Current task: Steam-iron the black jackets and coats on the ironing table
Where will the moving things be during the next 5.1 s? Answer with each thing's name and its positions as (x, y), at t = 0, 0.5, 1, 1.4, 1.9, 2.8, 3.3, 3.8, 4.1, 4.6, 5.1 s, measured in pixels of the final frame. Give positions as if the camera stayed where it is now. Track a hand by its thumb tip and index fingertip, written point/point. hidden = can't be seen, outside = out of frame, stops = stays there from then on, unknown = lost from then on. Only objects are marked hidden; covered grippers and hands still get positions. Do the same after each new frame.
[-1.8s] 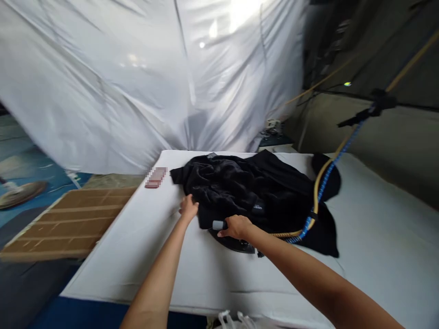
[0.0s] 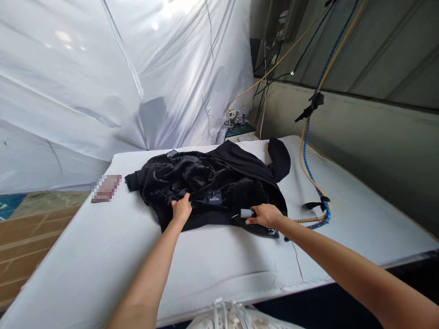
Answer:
black fleece-lined jacket: (211, 187) (209, 188) (208, 189) (207, 187) (208, 188) (216, 191) (193, 183) (199, 182) (219, 183) (212, 185) (213, 177)
steam iron with hose: (259, 225) (279, 229) (298, 238) (291, 230) (301, 231) (323, 210) stops
left hand: (188, 202)/(190, 198) (187, 203)/(188, 199) (186, 207)/(187, 203) (183, 208)/(184, 203) (189, 205)/(188, 198) (227, 205)/(240, 194) (142, 199)/(141, 194) (172, 205)/(169, 184) (169, 186)/(175, 175) (199, 210)/(193, 199) (194, 193)/(189, 184)
right hand: (246, 221)/(252, 214) (263, 220)/(272, 218) (279, 222)/(289, 223) (272, 208)/(283, 215) (283, 210)/(293, 215) (296, 177)/(306, 176) unknown

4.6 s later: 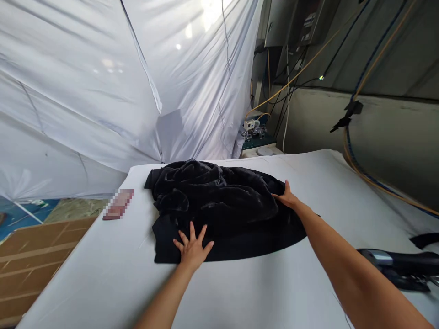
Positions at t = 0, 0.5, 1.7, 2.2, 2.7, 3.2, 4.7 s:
black fleece-lined jacket: (226, 210) (227, 200) (231, 214) stops
steam iron with hose: (399, 270) (399, 270) (399, 270) (399, 270) (390, 264) (337, 264) (235, 249)
left hand: (210, 242)/(204, 226) (205, 219)/(200, 206) (248, 254)/(251, 236) (279, 267)/(279, 243) (279, 260)/(280, 243) (261, 252)/(262, 241) (158, 232)/(154, 228)
right hand: (274, 197)/(283, 183) (290, 196)/(296, 195) (280, 233)/(291, 222) (300, 261)/(297, 242) (364, 253)/(370, 252) (313, 256)/(323, 251) (217, 249)/(228, 239)

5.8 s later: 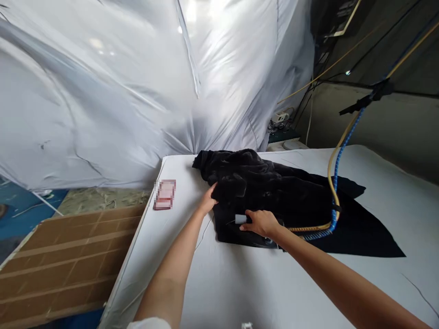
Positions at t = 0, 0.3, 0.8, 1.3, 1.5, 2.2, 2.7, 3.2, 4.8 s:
black fleece-lined jacket: (281, 201) (282, 201) (280, 201) (284, 203) (285, 203) (283, 203) (275, 199) (281, 199) (288, 212)
steam iron with hose: (259, 233) (248, 225) (251, 222) (249, 236) (243, 236) (238, 241) (232, 232) (230, 227) (366, 257)
left hand: (217, 202)/(218, 182) (208, 200)/(210, 187) (218, 229)/(218, 235) (219, 241)/(219, 245) (212, 240)/(213, 243) (216, 197)/(216, 193) (208, 190)/(207, 185) (188, 198)/(190, 192) (280, 228)/(289, 229)
right hand: (241, 226)/(246, 216) (228, 210)/(238, 209) (229, 206)/(240, 205) (229, 228)/(236, 217) (222, 225)/(230, 217) (222, 231)/(229, 223) (215, 214)/(225, 212) (211, 214)/(221, 211) (337, 237)/(340, 232)

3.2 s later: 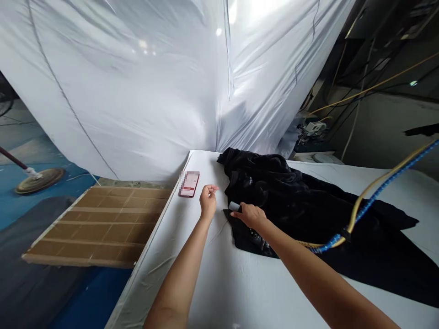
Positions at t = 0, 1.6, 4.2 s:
black fleece-lined jacket: (309, 212) (315, 227) (298, 199)
steam iron with hose: (249, 228) (388, 292) outside
left hand: (213, 192)/(215, 187) (303, 242)/(312, 245) (281, 228)/(276, 197)
right hand: (232, 212)/(241, 211) (370, 267)/(374, 264) (346, 226)/(335, 213)

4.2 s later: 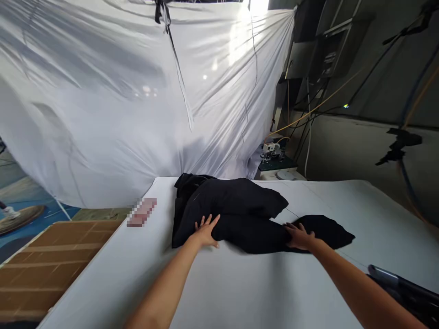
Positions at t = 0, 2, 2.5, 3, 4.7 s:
black fleece-lined jacket: (240, 217) (291, 255) (248, 277) (238, 237) (247, 255)
left hand: (218, 249)/(219, 217) (215, 239)/(216, 236) (158, 227)/(160, 221) (187, 207)/(189, 200) (203, 225)/(201, 221)
right hand: (286, 241)/(280, 229) (276, 250)/(278, 238) (233, 254)/(235, 248) (285, 205)/(286, 204) (225, 199)/(229, 196)

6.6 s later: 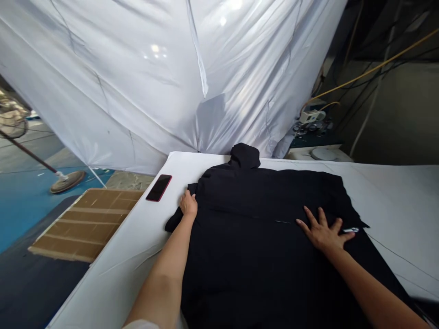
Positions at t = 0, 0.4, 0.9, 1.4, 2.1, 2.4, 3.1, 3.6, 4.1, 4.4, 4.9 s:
black fleece-lined jacket: (264, 238) (255, 246) (255, 246) (259, 245) (255, 245) (255, 245) (255, 245) (255, 245) (255, 245) (255, 245) (260, 233)
steam iron with hose: hidden outside outside outside outside outside (436, 281) (266, 218) (353, 227) (299, 194) hidden
left hand: (191, 194)/(187, 192) (217, 221)/(215, 208) (207, 218)/(212, 210) (207, 211)/(213, 208) (249, 233)/(251, 218) (250, 232)/(248, 216) (213, 218)/(216, 210) (199, 215)/(197, 202) (205, 204)/(207, 195) (212, 203)/(209, 190) (192, 189)/(188, 185)
right hand: (296, 217)/(306, 205) (313, 249)/(325, 235) (337, 259)/(340, 252) (359, 222)/(355, 221) (318, 239)/(325, 226) (395, 279)/(387, 253) (382, 243)/(397, 249) (246, 206)/(255, 207) (325, 202)/(338, 208) (282, 183)/(292, 184) unknown

